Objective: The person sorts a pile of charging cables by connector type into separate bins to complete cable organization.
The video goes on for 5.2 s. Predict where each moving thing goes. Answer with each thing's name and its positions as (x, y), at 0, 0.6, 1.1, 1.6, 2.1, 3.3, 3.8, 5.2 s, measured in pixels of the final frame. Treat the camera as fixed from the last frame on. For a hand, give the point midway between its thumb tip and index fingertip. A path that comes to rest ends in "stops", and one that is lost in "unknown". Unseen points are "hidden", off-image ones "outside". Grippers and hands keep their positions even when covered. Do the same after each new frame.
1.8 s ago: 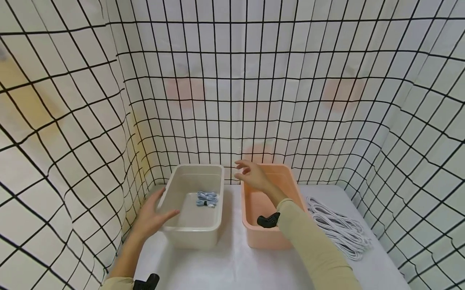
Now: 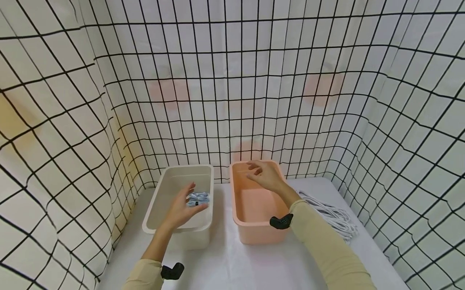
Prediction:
left hand: (205, 193) (222, 196) (237, 202) (246, 207) stops
right hand: (249, 169) (264, 172) (278, 175) (291, 180) (301, 186) (326, 221) (335, 222) (334, 216)

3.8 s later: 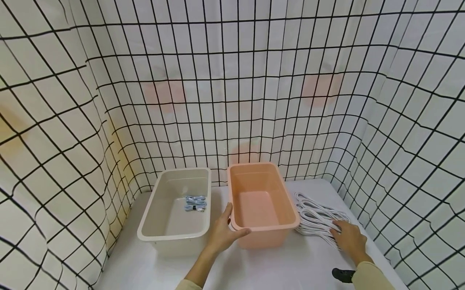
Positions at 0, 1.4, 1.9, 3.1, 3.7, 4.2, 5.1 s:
coiled white charging cable: (323, 219) (320, 215) (321, 211) (297, 179) (271, 169) (247, 211) (247, 211)
right hand: (335, 225) (334, 219) (337, 215) (310, 178) (285, 170) (269, 169) (270, 177)

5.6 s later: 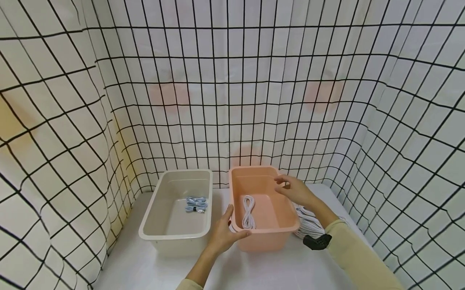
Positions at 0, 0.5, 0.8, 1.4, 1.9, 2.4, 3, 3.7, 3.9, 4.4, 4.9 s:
coiled white charging cable: (319, 229) (319, 229) (319, 229) (319, 229) (319, 229) (319, 229) (316, 227) (316, 227) (317, 227) (318, 219) (317, 210)
right hand: (278, 183) (291, 187) (299, 191) (313, 209) (320, 217) (326, 230) (324, 230) (326, 231) (327, 229) (328, 223) (329, 213)

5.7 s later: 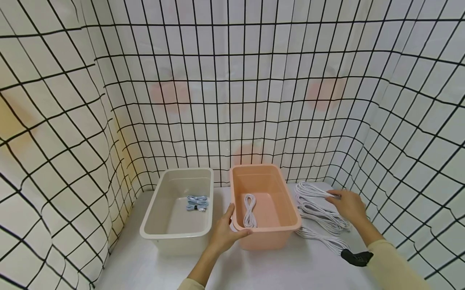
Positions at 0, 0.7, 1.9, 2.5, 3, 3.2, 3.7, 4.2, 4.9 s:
coiled white charging cable: (318, 193) (294, 183) (263, 211) stops
right hand: (329, 195) (306, 185) (282, 185) (285, 186) (291, 190) (295, 192) (305, 199) (313, 212) (325, 233)

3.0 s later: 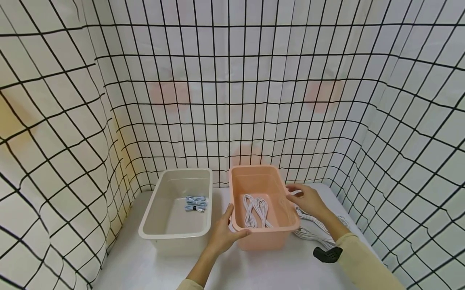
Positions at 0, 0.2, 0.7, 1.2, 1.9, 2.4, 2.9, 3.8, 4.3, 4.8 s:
coiled white charging cable: (315, 237) (315, 237) (315, 237) (315, 237) (315, 237) (313, 232) (313, 233) (316, 228) (317, 223) (318, 215)
right hand: (290, 191) (294, 193) (303, 200) (311, 212) (323, 234) (323, 238) (323, 237) (327, 231) (329, 226) (331, 219)

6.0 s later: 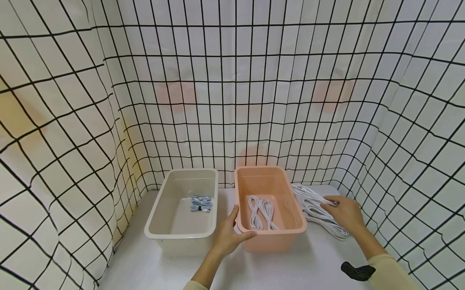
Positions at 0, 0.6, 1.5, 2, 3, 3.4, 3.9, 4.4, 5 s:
coiled white charging cable: (315, 197) (295, 190) (273, 215) stops
right hand: (326, 201) (306, 195) (291, 189) (294, 192) (309, 195) (321, 198) (328, 207) (337, 219) (339, 225)

